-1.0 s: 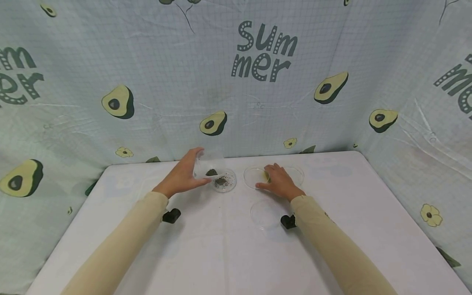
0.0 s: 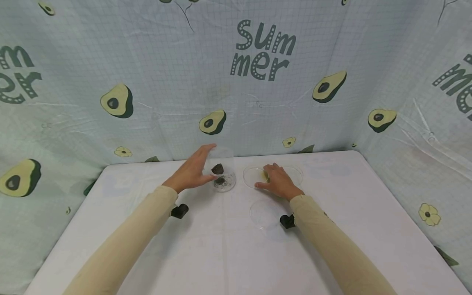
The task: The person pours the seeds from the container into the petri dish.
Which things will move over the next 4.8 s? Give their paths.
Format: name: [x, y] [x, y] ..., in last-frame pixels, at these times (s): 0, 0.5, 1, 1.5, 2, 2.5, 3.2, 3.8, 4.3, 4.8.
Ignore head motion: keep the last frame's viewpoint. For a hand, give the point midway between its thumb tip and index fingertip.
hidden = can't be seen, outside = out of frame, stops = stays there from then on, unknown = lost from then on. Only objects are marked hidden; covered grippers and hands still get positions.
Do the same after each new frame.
clear plastic seed container: [219, 161] [224, 160] [230, 159] [235, 159] [239, 160] [243, 162] [246, 162] [249, 163] stops
left hand: [214, 161] [220, 159] [226, 159] [231, 160] [235, 160] [239, 163] [242, 162] [245, 163] stops

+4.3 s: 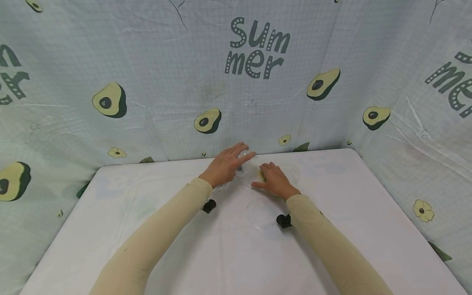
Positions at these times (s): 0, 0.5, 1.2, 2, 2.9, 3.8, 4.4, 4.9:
clear plastic seed container: [246, 162] [246, 162] [244, 162] [235, 160] [224, 160] [212, 163] [202, 165] [196, 169]
left hand: [242, 162] [242, 162] [238, 160] [229, 160] [217, 161] [208, 164] [198, 165] [191, 169]

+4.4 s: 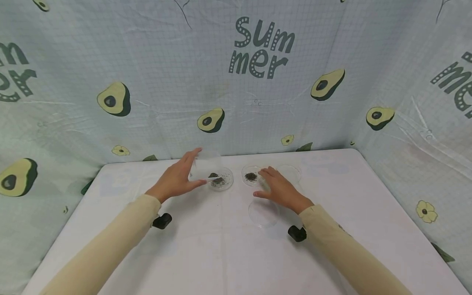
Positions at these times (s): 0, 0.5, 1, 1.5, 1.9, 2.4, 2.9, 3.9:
clear plastic seed container: [206, 166] [199, 169] [194, 171] [190, 174] [187, 176] stops
clear petri dish lid: [263, 212] [263, 212] [263, 212] [263, 212] [263, 212] [263, 212] [263, 213] [260, 203]
left hand: [201, 166] [195, 169] [188, 172] [184, 174] [181, 175] stops
right hand: [253, 183] [254, 188] [254, 193] [255, 198] [256, 202] [255, 209] [255, 213] [250, 203]

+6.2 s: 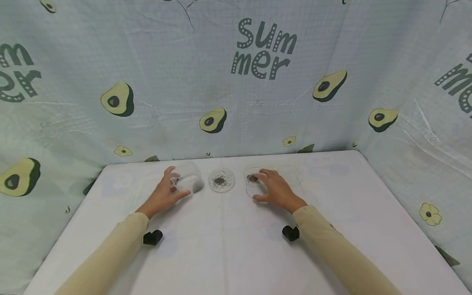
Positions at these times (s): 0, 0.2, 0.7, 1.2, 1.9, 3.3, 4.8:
clear plastic seed container: [187, 177] [187, 177] [187, 177] [187, 177] [187, 177] [188, 174] [199, 163]
clear petri dish lid: [259, 186] [259, 185] [257, 182] [256, 178] stops
left hand: [179, 178] [179, 178] [179, 179] [179, 178] [179, 178] [179, 172] [193, 164]

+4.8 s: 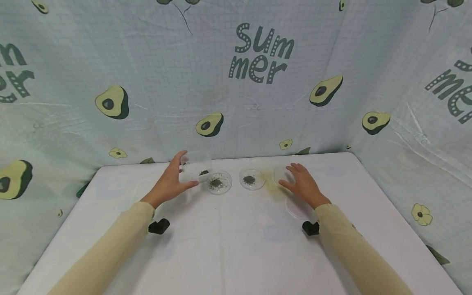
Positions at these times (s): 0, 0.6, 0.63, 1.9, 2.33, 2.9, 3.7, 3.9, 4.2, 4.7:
clear plastic seed container: [196, 166] [204, 163] [204, 163] [224, 159] [230, 159] [240, 159] [250, 159] [253, 159] [259, 159] [266, 160]

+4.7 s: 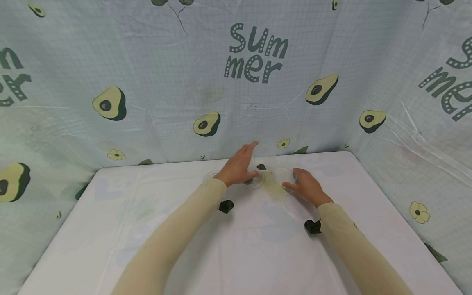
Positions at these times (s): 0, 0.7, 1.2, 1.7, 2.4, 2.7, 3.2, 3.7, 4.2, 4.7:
clear plastic seed container: [263, 158] [270, 159] [274, 160] [277, 162] [279, 161] [280, 162] [281, 162] [282, 163] [280, 160] [275, 157]
left hand: [256, 158] [261, 158] [267, 158] [273, 159] [281, 160] [284, 160] [285, 161] [286, 163] [283, 160] [276, 153]

